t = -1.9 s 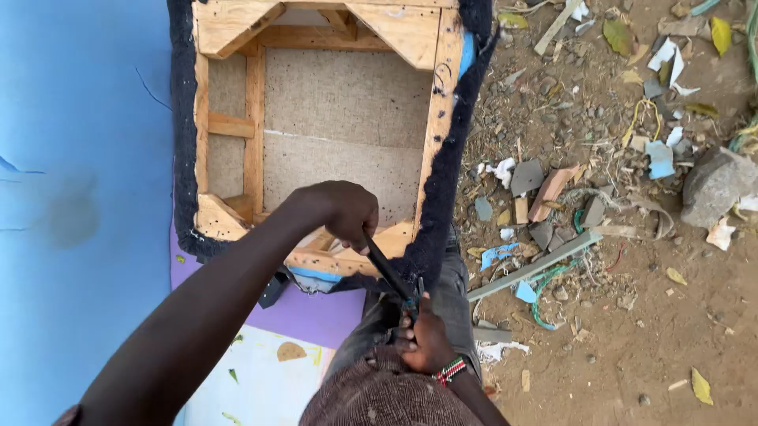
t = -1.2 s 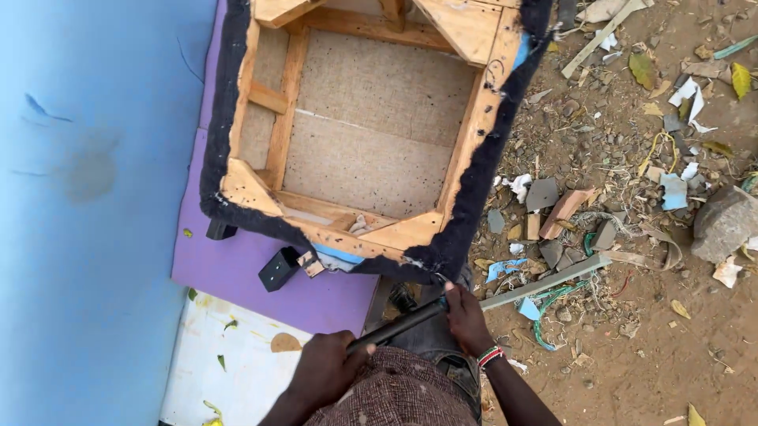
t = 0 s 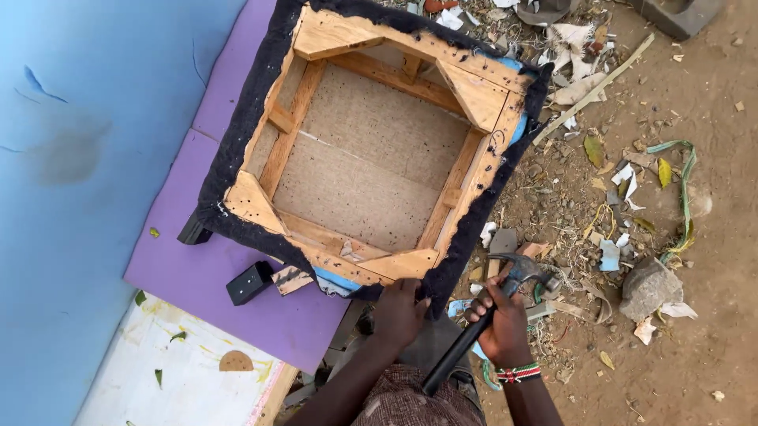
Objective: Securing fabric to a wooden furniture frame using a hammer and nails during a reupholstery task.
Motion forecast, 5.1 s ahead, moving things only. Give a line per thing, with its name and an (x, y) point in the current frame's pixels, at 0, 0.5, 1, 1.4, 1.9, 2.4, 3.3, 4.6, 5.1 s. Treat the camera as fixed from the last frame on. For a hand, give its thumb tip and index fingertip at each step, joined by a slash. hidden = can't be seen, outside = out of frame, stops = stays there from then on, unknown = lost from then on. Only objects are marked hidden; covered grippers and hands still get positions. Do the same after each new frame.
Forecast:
claw hammer with black handle: (486, 312) (491, 301) (496, 298) (494, 298) (467, 315) (449, 320) (452, 312) (342, 291) (320, 264)
left hand: (426, 298)/(417, 285) (445, 291)/(431, 279) (432, 294)/(429, 287) (419, 288)/(399, 300) (407, 301)/(389, 313) (411, 287)/(410, 299) (408, 276)/(406, 297) (326, 259)/(338, 273) (351, 237)/(333, 236)
right hand: (489, 283)/(493, 285) (482, 269)/(486, 267) (479, 267)/(482, 267) (472, 268)/(472, 267) (446, 299)/(448, 294) (428, 300)/(431, 289) (435, 295)/(442, 279) (413, 264)/(416, 261) (422, 285)/(435, 281)

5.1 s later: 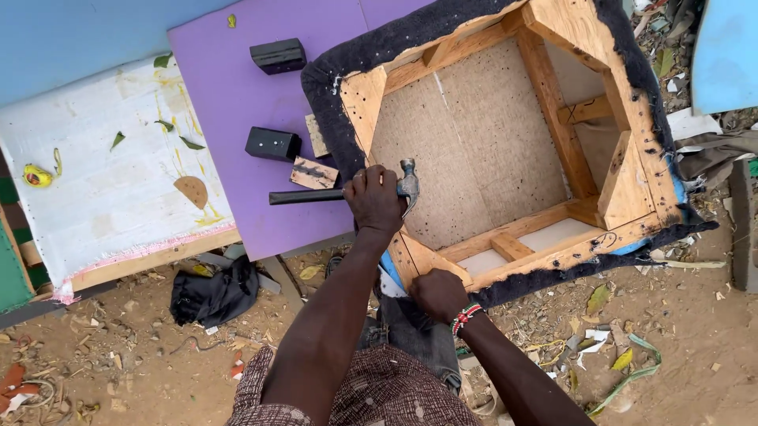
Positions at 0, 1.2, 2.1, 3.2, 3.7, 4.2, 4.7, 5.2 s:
claw hammer with black handle: (355, 193) (352, 189) (460, 315) (424, 342) (425, 337) (417, 329) (435, 326) (438, 326)
wooden furniture frame with dark fabric: (497, 144) (478, 135) (464, 157) (463, 143) (458, 141) (465, 140) (463, 132) (469, 136)
left hand: (398, 196)/(390, 182) (397, 186)/(389, 177) (433, 244)/(414, 213) (378, 157)/(327, 141) (371, 167)/(326, 146) (375, 170)/(329, 149) stops
right hand: (413, 286)/(425, 293) (412, 286)/(423, 302) (432, 307)/(448, 305) (412, 325)/(421, 340) (412, 331)/(423, 340) (405, 320)/(414, 334) (423, 321)/(428, 336) (425, 322)/(433, 343)

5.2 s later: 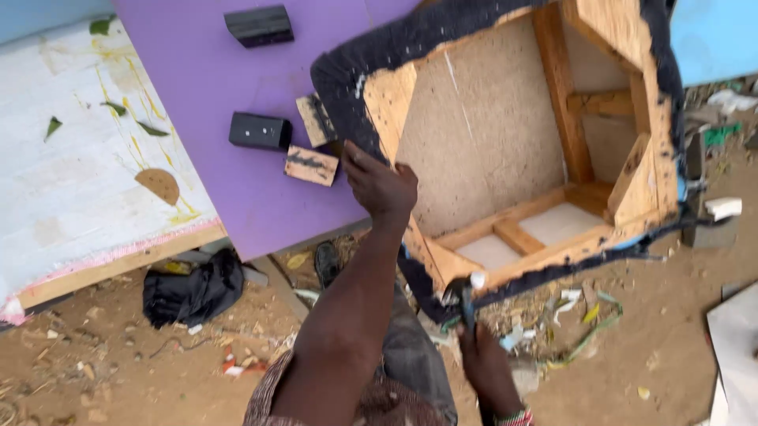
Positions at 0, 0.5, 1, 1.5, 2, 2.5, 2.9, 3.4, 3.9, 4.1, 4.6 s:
claw hammer with black handle: (471, 329) (470, 301) (465, 305) (465, 334) (483, 342) (473, 309) (461, 339) (451, 353) (508, 335) (506, 329) (474, 307)
left hand: (396, 161)/(347, 142) (393, 158)/(343, 138) (392, 161)/(342, 141) (388, 163)/(341, 144) (393, 169)/(346, 150) (394, 161)/(344, 140) (391, 160)/(340, 139) (390, 160)/(338, 138) (407, 166)/(344, 139) (461, 301)/(452, 272) (436, 332)/(440, 329)
right hand: (460, 327)/(466, 344) (458, 294)/(463, 307) (451, 302)/(460, 323) (454, 335)/(462, 355) (473, 338)/(480, 358) (462, 304)/(467, 314) (451, 344)/(463, 350) (440, 357)/(450, 357) (492, 320)/(494, 327) (491, 312)/(497, 322) (453, 310)/(472, 307)

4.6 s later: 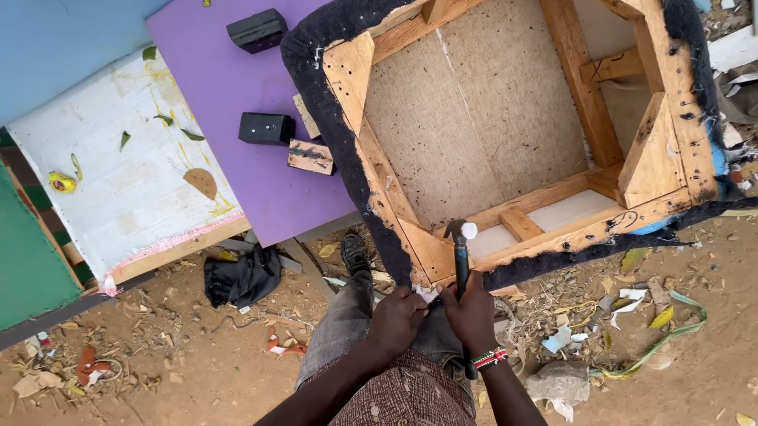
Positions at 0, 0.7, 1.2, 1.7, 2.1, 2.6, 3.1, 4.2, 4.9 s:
claw hammer with black handle: (463, 288) (470, 296) (475, 281) (477, 299) (463, 292) (469, 300) (467, 300) (430, 325) (456, 286)
left hand: (420, 311)/(425, 307) (418, 288)/(416, 315) (414, 298)/(414, 319) (410, 298)/(414, 314) (408, 301)/(413, 317) (409, 302)/(413, 320) (408, 300)/(412, 317) (407, 315)/(403, 338) (408, 313)/(398, 331)
right hand: (440, 289)/(461, 287) (457, 288)/(457, 301) (459, 286)/(467, 294) (456, 297)/(462, 307) (442, 291)/(439, 306) (440, 295)/(455, 304) (448, 298)/(440, 315) (418, 323)/(433, 345) (434, 288)/(451, 299)

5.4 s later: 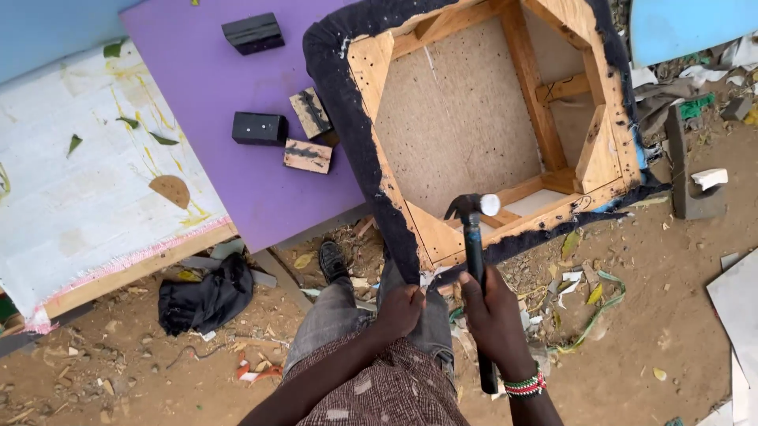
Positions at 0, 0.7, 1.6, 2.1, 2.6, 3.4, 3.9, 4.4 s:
claw hammer with black handle: (477, 278) (465, 301) (383, 292) (377, 295) (369, 303) (362, 301) (389, 290) (421, 337)
black smartphone: hidden hidden hidden hidden hidden (483, 421) (486, 405) (452, 412)
left hand: (424, 288)/(422, 309) (426, 294)/(427, 312) (399, 265)/(394, 272) (398, 274)/(389, 280) (389, 283)/(381, 290) (382, 280)/(376, 287) (406, 294)/(403, 290) (414, 356)/(416, 343)
right hand: (462, 275)/(467, 289) (453, 299)/(459, 319) (425, 369)/(423, 350) (430, 367)/(437, 358) unknown

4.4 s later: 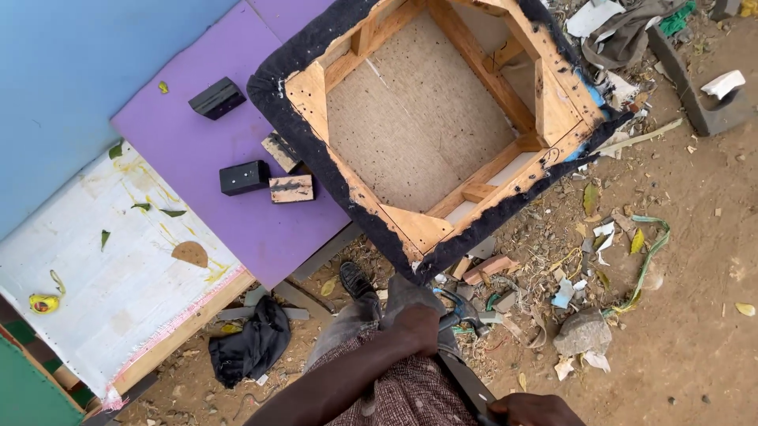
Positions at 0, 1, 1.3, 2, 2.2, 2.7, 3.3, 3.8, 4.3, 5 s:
claw hammer with black handle: (432, 325) (451, 325) (449, 324) (426, 320) (423, 320) (424, 315) (461, 299) (489, 303) (482, 278) (460, 290)
black smartphone: (469, 388) (468, 383) (464, 382) (453, 387) (455, 388) (444, 373) hidden hidden hidden hidden
left hand: (428, 345)/(429, 332) (443, 342)/(443, 332) (438, 342)/(441, 335) (422, 337)/(426, 328) (419, 336)/(422, 328) (421, 336)/(423, 327) (462, 270)/(454, 284) (422, 269)/(415, 262) (410, 255)/(418, 283) (425, 278)/(418, 298)
right hand: (497, 424)/(487, 409) (493, 412)/(482, 400) (488, 413)/(476, 405) (461, 424)/(450, 385) (472, 425)/(450, 385) (456, 405)/(444, 373) (471, 267)/(464, 269) (496, 260)/(489, 264) (464, 247)/(465, 248) (444, 278)/(444, 278)

